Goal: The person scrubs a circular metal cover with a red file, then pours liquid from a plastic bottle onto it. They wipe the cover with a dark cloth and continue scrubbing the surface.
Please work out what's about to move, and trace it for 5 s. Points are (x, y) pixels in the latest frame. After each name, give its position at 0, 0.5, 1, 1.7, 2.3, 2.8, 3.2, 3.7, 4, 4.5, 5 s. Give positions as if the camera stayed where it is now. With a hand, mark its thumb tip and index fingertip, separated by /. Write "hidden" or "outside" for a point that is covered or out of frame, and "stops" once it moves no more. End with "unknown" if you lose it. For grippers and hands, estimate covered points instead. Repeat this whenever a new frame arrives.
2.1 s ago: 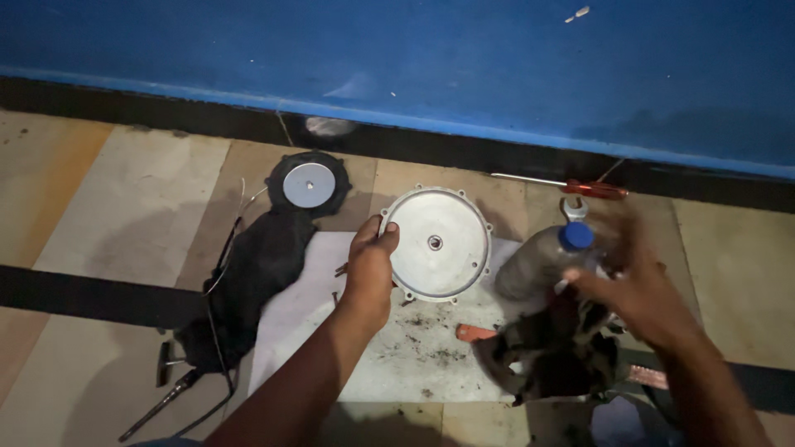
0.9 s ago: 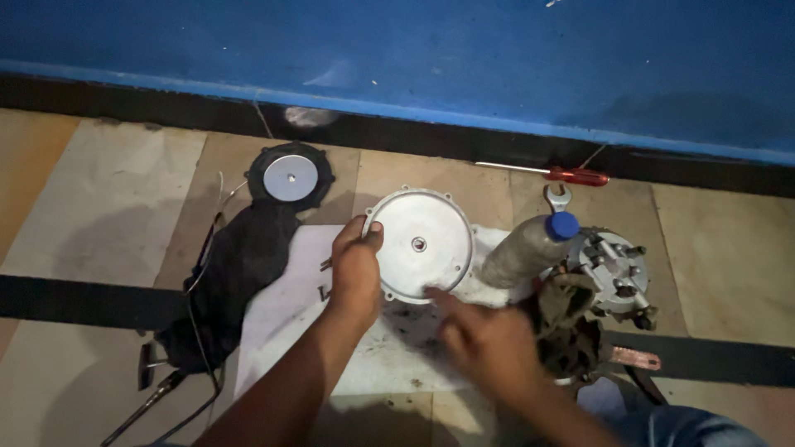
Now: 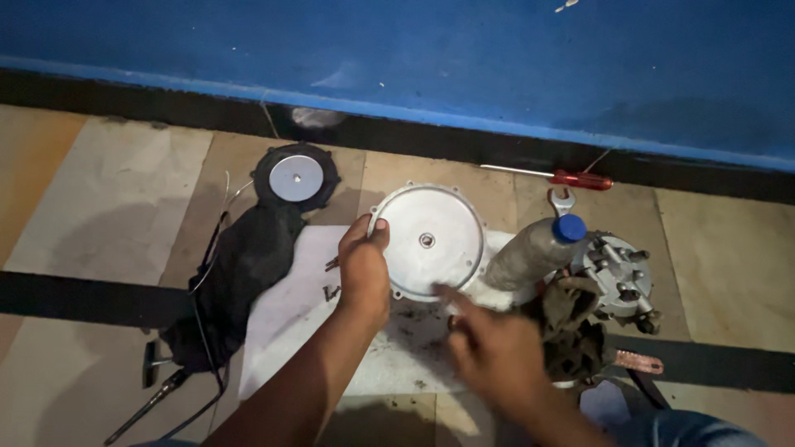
round silver metal cover: (427, 240) (428, 238) (433, 235) (446, 255) (438, 228) (437, 238) (438, 227) (430, 228) (428, 229) (427, 229) (419, 239)
left hand: (385, 221)/(397, 219) (385, 222)/(397, 217) (387, 221)/(399, 222) (398, 205)/(418, 224) (383, 209)/(402, 211) (383, 225)/(403, 231) (379, 213)/(402, 224) (380, 212)/(399, 232) (378, 213)/(398, 232) (376, 215)/(396, 235) (371, 219)/(394, 230)
right hand: (462, 323)/(449, 279) (455, 326)/(445, 280) (462, 320)/(460, 278) (521, 280)/(495, 274) (437, 329)/(438, 278) (449, 306)/(453, 263) (448, 311)/(457, 260) (441, 321)/(447, 270) (472, 295)/(480, 256) (447, 311)/(452, 260) (433, 324)/(434, 270)

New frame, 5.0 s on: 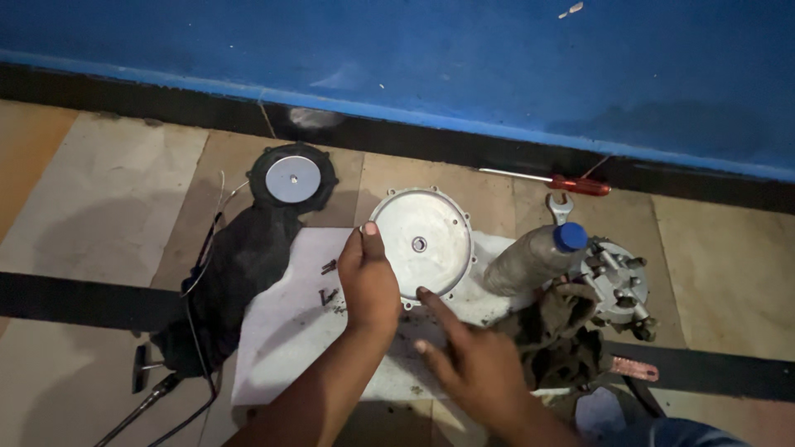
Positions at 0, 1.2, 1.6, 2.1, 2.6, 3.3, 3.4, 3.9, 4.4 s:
round silver metal cover: (419, 245) (445, 236) (439, 241) (477, 239) (495, 234) (419, 244) (397, 266) (398, 237) (411, 216)
left hand: (371, 225)/(394, 235) (427, 241)/(439, 225) (416, 259)/(443, 231) (462, 263)/(482, 233) (467, 275)/(484, 244) (415, 288)/(429, 259) (410, 298)/(423, 263) (390, 246)/(404, 221) (381, 189)/(391, 178)
right hand: (434, 330)/(434, 275) (468, 308)/(467, 284) (467, 310)/(467, 285) (476, 305)/(474, 278) (479, 309)/(479, 283) (457, 325)/(467, 328) (457, 326)/(466, 329) (465, 329)/(468, 328) (500, 367)/(502, 338)

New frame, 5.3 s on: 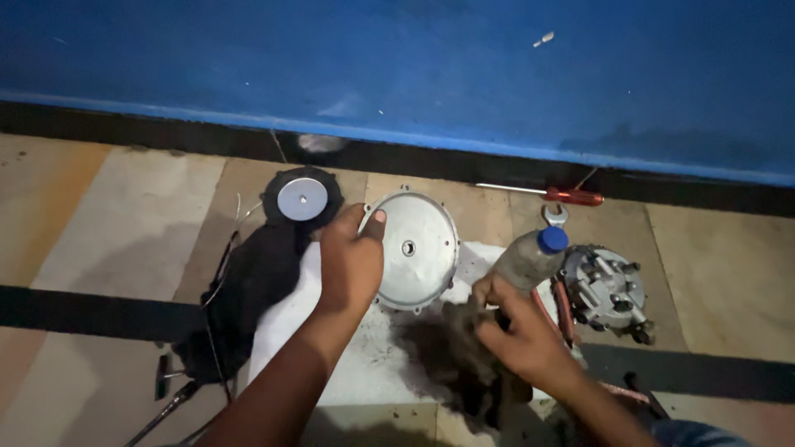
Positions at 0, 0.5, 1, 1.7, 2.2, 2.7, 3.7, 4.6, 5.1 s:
round silver metal cover: (407, 248) (436, 283) (441, 279) (441, 288) (454, 293) (420, 291) (453, 330) (429, 278) (443, 302)
dirty dark olive cloth: (472, 358) (495, 349) (452, 353) (493, 351) (461, 356) (469, 334) (468, 354) (524, 375) (524, 375)
left hand: (382, 214)/(375, 209) (434, 243)/(424, 248) (431, 238)/(421, 247) (428, 245)/(420, 254) (438, 252)/(428, 257) (424, 243)/(415, 251) (456, 261)/(440, 290) (405, 222)/(405, 243) (444, 260)/(440, 269)
right hand: (483, 329)/(480, 310) (467, 305)/(471, 287) (432, 343)/(434, 328) (467, 311)/(471, 297) (445, 345)/(443, 324) (457, 333)/(451, 308) (421, 379)/(412, 361) (481, 308)/(467, 296) (468, 302)/(466, 304)

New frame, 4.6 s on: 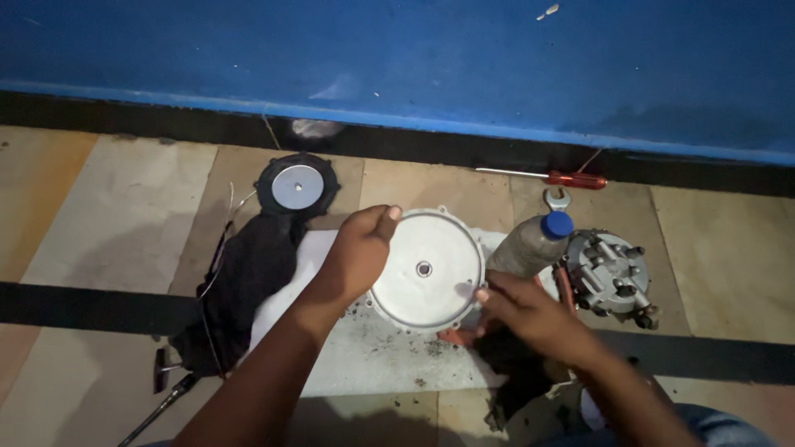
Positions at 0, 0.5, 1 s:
round silver metal cover: (425, 269) (439, 294) (443, 305)
left hand: (398, 212)/(399, 234) (440, 251)/(435, 260) (455, 259)/(437, 272)
right hand: (478, 299)/(464, 287) (465, 293)/(463, 295) (452, 299)/(480, 247)

